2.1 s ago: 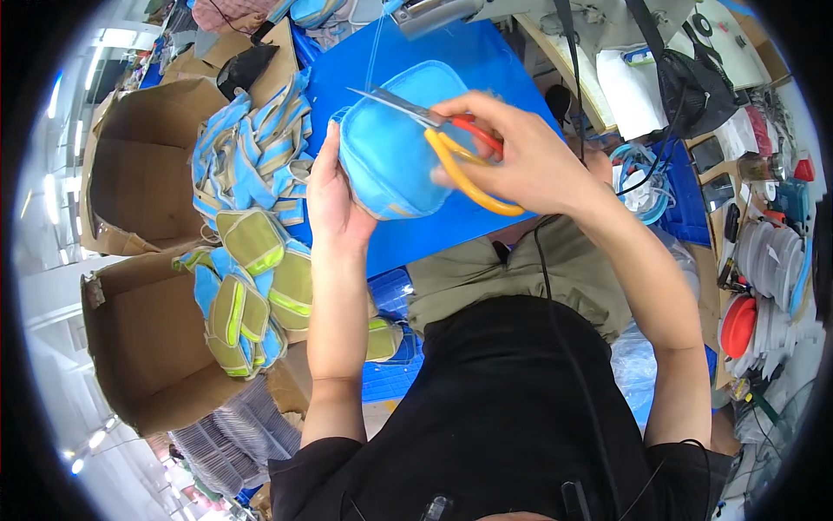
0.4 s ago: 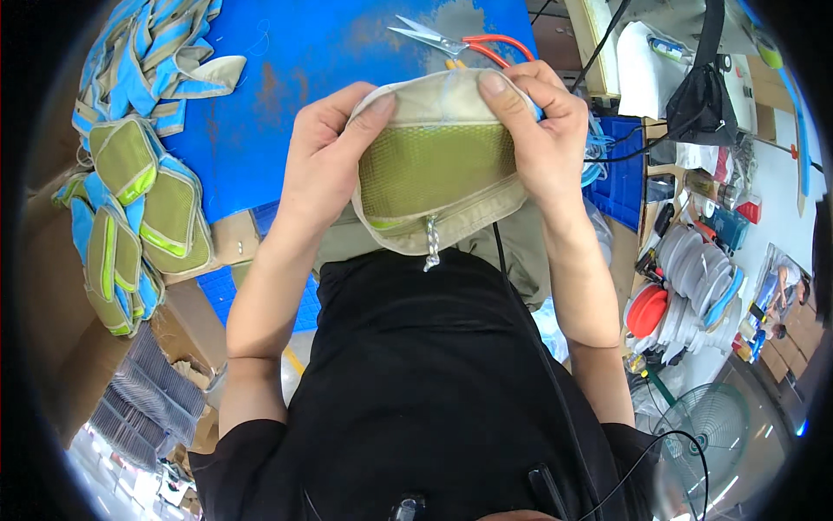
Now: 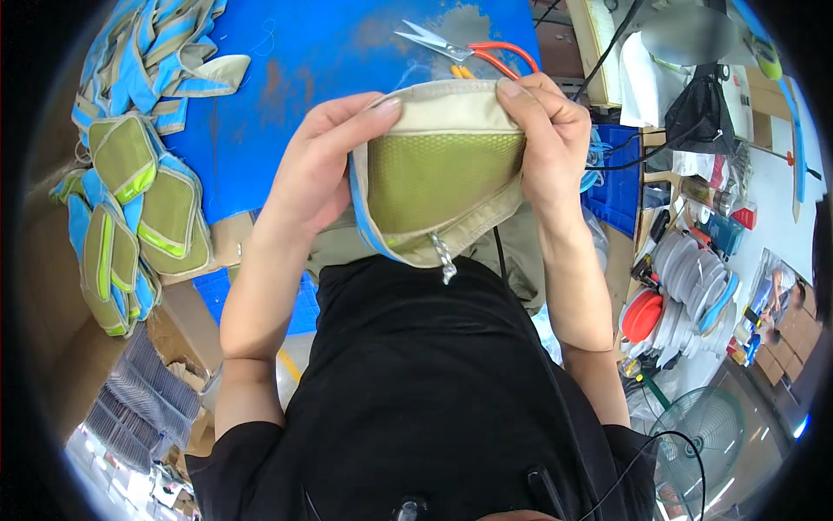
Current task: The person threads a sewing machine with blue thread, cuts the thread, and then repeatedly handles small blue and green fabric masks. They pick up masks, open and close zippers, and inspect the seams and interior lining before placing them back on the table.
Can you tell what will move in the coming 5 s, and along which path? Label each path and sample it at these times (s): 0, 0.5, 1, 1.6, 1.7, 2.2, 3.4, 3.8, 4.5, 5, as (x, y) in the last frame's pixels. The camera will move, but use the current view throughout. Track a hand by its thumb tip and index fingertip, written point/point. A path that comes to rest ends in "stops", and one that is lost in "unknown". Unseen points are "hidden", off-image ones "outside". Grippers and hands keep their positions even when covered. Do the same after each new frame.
khaki mesh pouch with blue lining: (440, 172) (438, 168) (437, 164) (446, 157) (443, 159) (471, 185) (413, 125) outside outside outside
blue and khaki zipper band: (206, 78) (206, 78) (206, 78) (206, 78) (206, 78) (206, 78) (206, 78) (206, 78) (230, 68) (354, 92)
left hand: (392, 105)/(415, 113) (370, 112)/(415, 118) (400, 92)/(436, 138) (405, 119)/(410, 88) (392, 115)/(405, 90) (409, 168)/(458, 167) (336, 78)/(326, 68) outside (260, 66)/(250, 74) (277, 142)/(276, 136)
right hand: (503, 91)/(494, 105) (519, 86)/(509, 111) (517, 105)/(514, 111) (505, 90)/(496, 123) (511, 88)/(498, 120) (559, 92)/(547, 119) (491, 94)/(523, 111) (474, 118)/(484, 84) (544, 436)/(518, 455) (406, 119)/(430, 19)

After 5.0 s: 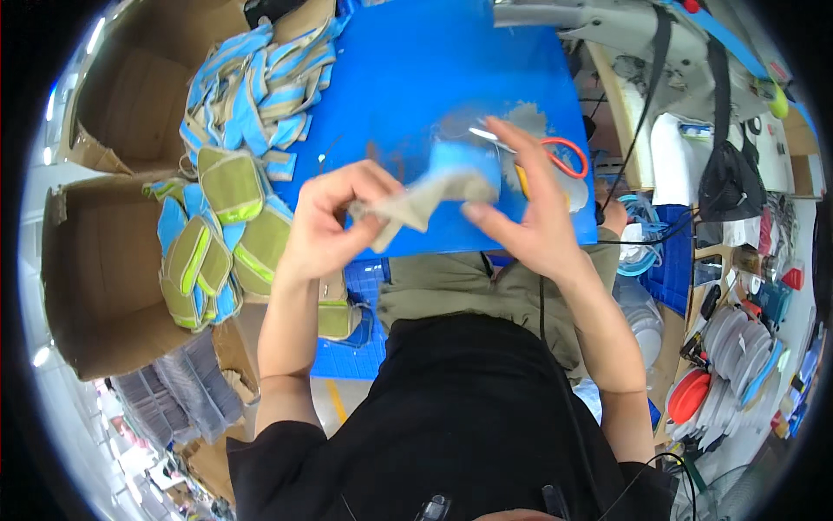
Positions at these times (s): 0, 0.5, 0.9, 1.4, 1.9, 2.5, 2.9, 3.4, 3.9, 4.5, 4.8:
blue and khaki zipper band: (436, 189) (450, 188) (411, 192) (403, 184) (428, 192) (431, 205) (424, 199) (419, 193) (410, 184) (409, 197) (383, 210)
left hand: (380, 216)/(381, 213) (409, 134)/(389, 143) (335, 119)/(375, 99) (293, 106)/(323, 86) (390, 164)/(445, 155) (378, 157)/(415, 130) (400, 176)/(404, 116) (443, 201)/(386, 108) (440, 200)/(381, 110) (410, 197)/(403, 141) (304, 229)/(298, 221)
right hand: (472, 210)/(488, 134) (452, 227)/(443, 219) (458, 281)/(457, 262) (495, 275)/(508, 266) (462, 242)/(469, 238) (453, 234)/(456, 202) (458, 223)/(459, 220) (461, 223)/(466, 210) (454, 210)/(456, 205) (449, 203)/(457, 200) (436, 214)/(431, 211)

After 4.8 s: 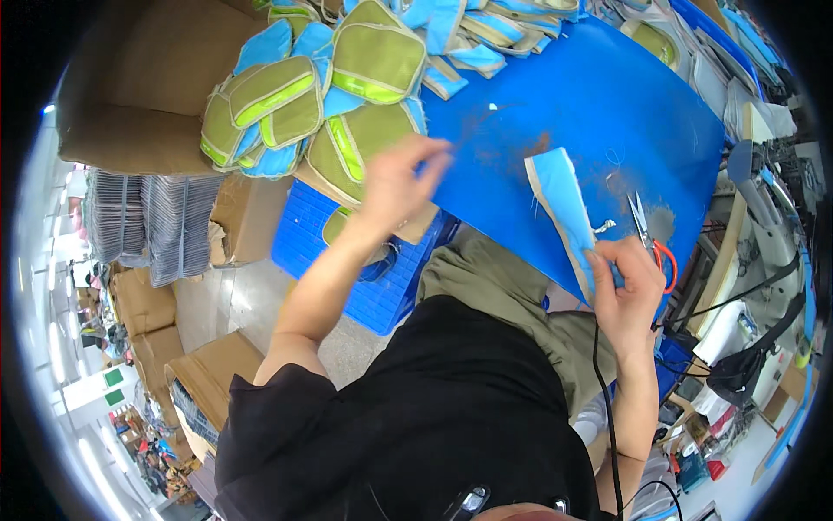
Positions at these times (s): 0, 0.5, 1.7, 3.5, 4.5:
blue and khaki zipper band: (568, 219) (557, 231) (594, 273) (643, 292) (656, 334)
green mesh panel: (364, 138) (381, 139) (607, 246) (653, 257) (666, 280)
left hand: (442, 156)/(441, 143) (343, 129)/(334, 127) (581, 240)/(609, 225) (649, 244)/(650, 239) (678, 284)/(681, 281)
right hand: (599, 257)/(601, 253) (585, 285)/(582, 275) (621, 288)/(628, 281) (662, 311)/(666, 316) (668, 347)/(676, 326)

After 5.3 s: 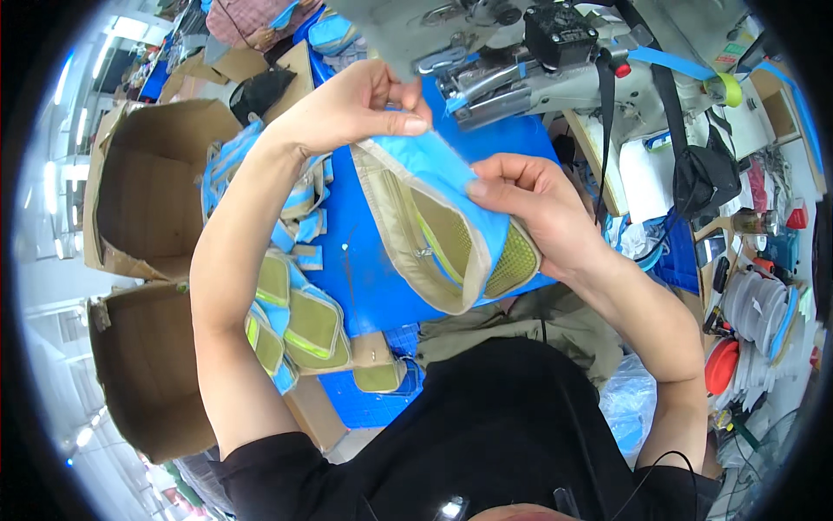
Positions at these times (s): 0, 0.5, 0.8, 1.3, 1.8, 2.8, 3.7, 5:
blue and khaki zipper band: (429, 215) (431, 176) (427, 173) (426, 182) (425, 173) (436, 156) (463, 175) (436, 168)
green mesh panel: (488, 241) (483, 210) (477, 206) (484, 214) (482, 207) (475, 191) hidden (467, 136)
left hand: (427, 135)/(411, 113) (430, 89)/(438, 58) (423, 89)/(428, 60) (420, 95)/(427, 71) (423, 84)/(427, 55) (406, 98)/(385, 90) (456, 193)/(469, 185) (450, 155)/(440, 137)
right hand: (475, 191)/(461, 185) (471, 146)/(456, 141) (467, 141)/(452, 136) (470, 148)/(453, 141) (471, 136)/(453, 132) (477, 128)/(458, 130) (511, 219)/(491, 219) (463, 160)/(469, 135)

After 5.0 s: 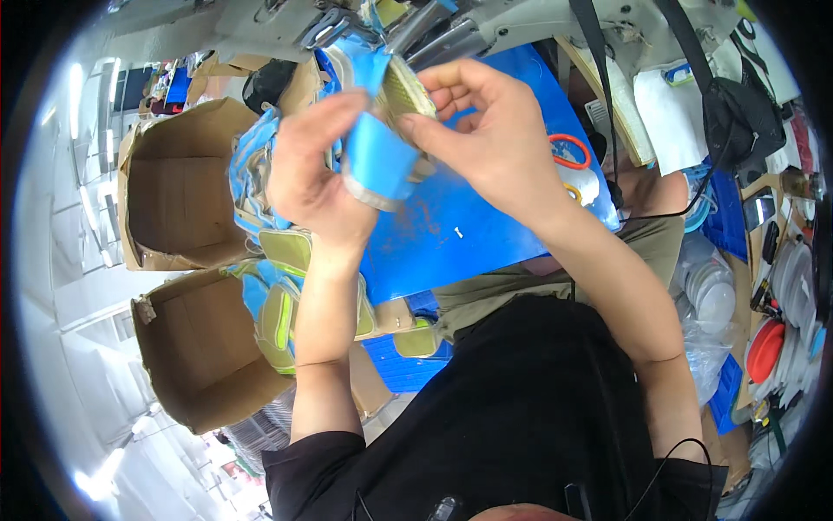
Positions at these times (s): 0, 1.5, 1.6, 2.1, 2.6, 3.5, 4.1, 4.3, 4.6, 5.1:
blue and khaki zipper band: (375, 137) (392, 112) (396, 111) (409, 121) (400, 123) (413, 131) (366, 135) (405, 143) (411, 146) (369, 127)
green mesh panel: (410, 94) (416, 131) (417, 128) (419, 113) (422, 98) (432, 93) (418, 110) (427, 100) (433, 101) (409, 89)
left hand: (387, 120)/(362, 105) (409, 106)/(396, 87) (409, 106)/(403, 89) (400, 94)/(402, 82) (395, 104)/(388, 89) (403, 106)/(399, 77) (383, 118)/(382, 90) (412, 130)/(408, 86) (416, 129)/(416, 89) (383, 108)/(366, 77)
right hand: (409, 121)/(416, 92) (410, 107)/(418, 91) (416, 105)/(420, 90) (419, 100)/(418, 80) (411, 108)/(409, 92) (427, 114)/(419, 98) (417, 123)/(411, 96) (417, 122)/(411, 95) (423, 119)/(419, 94) (411, 100)/(411, 80)

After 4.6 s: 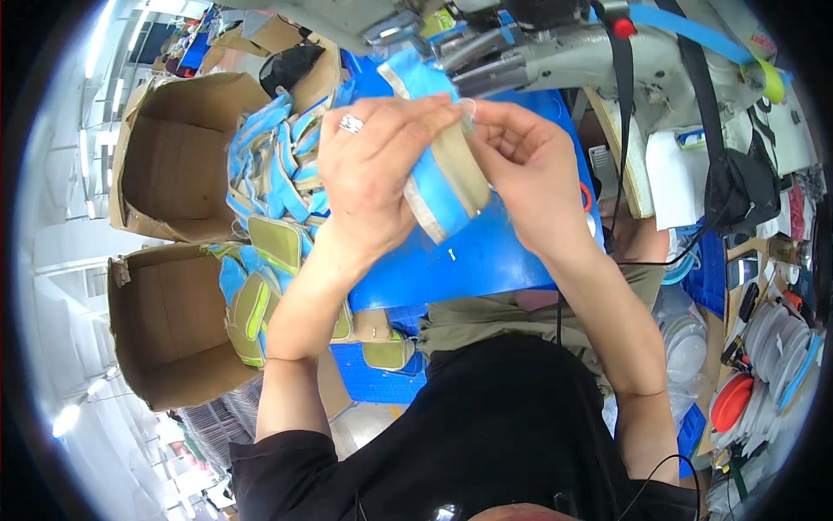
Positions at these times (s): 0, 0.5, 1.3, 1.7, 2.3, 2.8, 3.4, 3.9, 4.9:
blue and khaki zipper band: (440, 163) (401, 136) (371, 109) (371, 120) (435, 139) (424, 117) (401, 122) (437, 127) (437, 152)
green mesh panel: (469, 124) (448, 107) (442, 129) (443, 127) hidden hidden (435, 97) (453, 121) (491, 176)
left hand: (448, 148)/(460, 109) (418, 120)/(411, 85) (379, 89)/(392, 59) (394, 101)/(401, 73) (432, 132)/(440, 105) (390, 104)/(407, 89) (392, 81)/(415, 77) (449, 101)/(440, 79) (443, 96)/(426, 71)
right hand: (456, 140)/(456, 114) (449, 119)/(450, 98) (459, 111)/(448, 90) (459, 111)/(449, 92) (453, 117)/(454, 97) (446, 95)/(454, 81) (430, 118)/(448, 100) (449, 130)/(461, 104) (467, 139)/(463, 116)

